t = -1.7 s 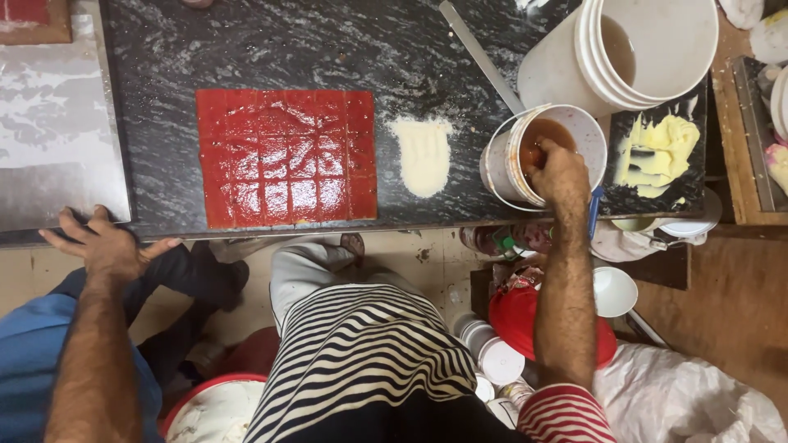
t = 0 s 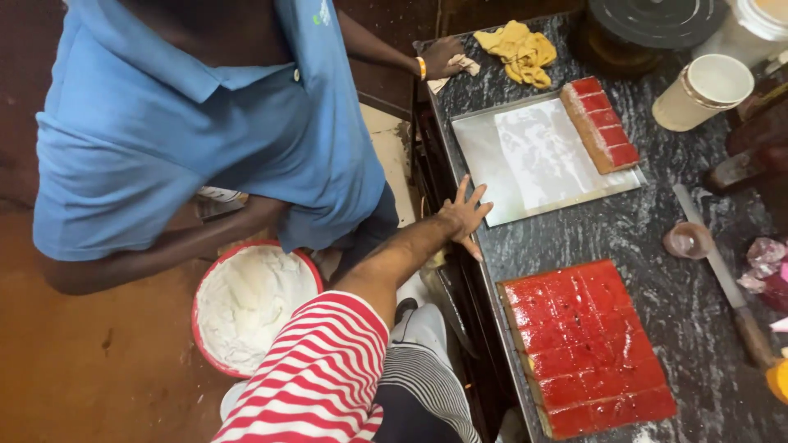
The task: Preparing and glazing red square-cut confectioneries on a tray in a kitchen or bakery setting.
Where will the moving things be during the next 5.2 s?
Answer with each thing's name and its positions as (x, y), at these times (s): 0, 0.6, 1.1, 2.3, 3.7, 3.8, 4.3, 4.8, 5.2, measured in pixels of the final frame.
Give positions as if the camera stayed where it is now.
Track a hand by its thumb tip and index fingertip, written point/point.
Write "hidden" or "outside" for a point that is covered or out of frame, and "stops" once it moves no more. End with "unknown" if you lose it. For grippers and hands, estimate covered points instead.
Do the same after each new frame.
red-topped sponge cake piece: hidden outside outside outside outside outside outside (747, 368) (614, 215)
left hand: (476, 264)/(491, 203) (469, 256)/(476, 208) (458, 257)/(439, 225) (476, 289)/(481, 230) (501, 303)/(499, 238) (498, 297)/(497, 229) (481, 300)/(491, 233) (490, 296)/(499, 234) (486, 284)/(491, 237)

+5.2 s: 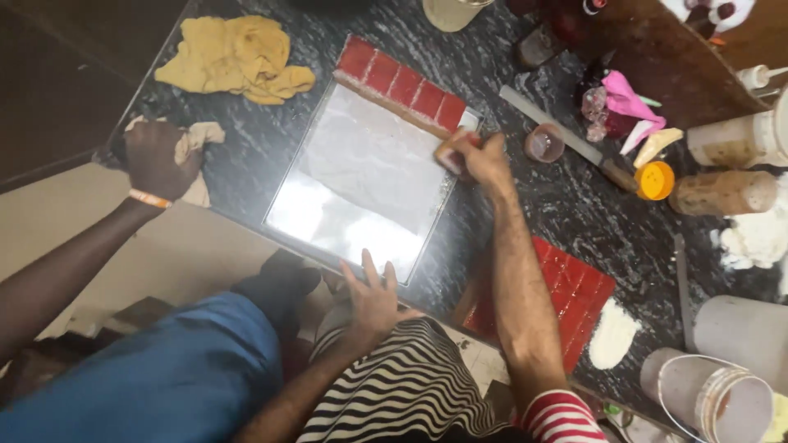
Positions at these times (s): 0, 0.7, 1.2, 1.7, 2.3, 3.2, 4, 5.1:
red-topped sponge cake piece: (453, 150) (471, 124) (464, 131) stops
red-topped sponge cake piece: hidden hidden hidden (498, 239) outside (760, 423) (699, 389) (766, 433)
left hand: (423, 319)/(384, 264) (417, 316)/(389, 265) (415, 317)/(389, 262) (415, 322)/(389, 271) (425, 322)/(402, 279) (380, 300)/(351, 275) (379, 303)/(355, 264) (384, 298)/(356, 269)
right hand: (456, 139)/(484, 138) (455, 138)/(487, 112) (478, 157)/(496, 137) (496, 226)/(511, 214) outside (782, 437)/(767, 409) (695, 400)/(707, 389) outside/(781, 422)

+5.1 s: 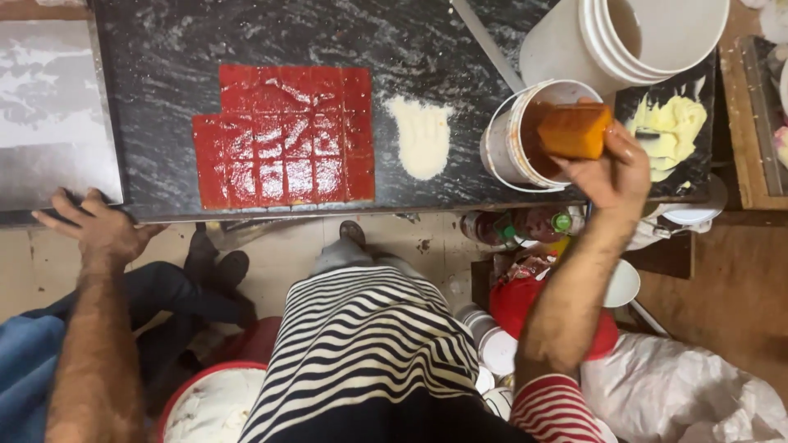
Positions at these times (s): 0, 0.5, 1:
left hand: (167, 226)/(119, 213) (171, 227)/(110, 222) (118, 197)/(64, 178)
right hand: (606, 133)/(578, 106) (630, 123)/(581, 108) outside

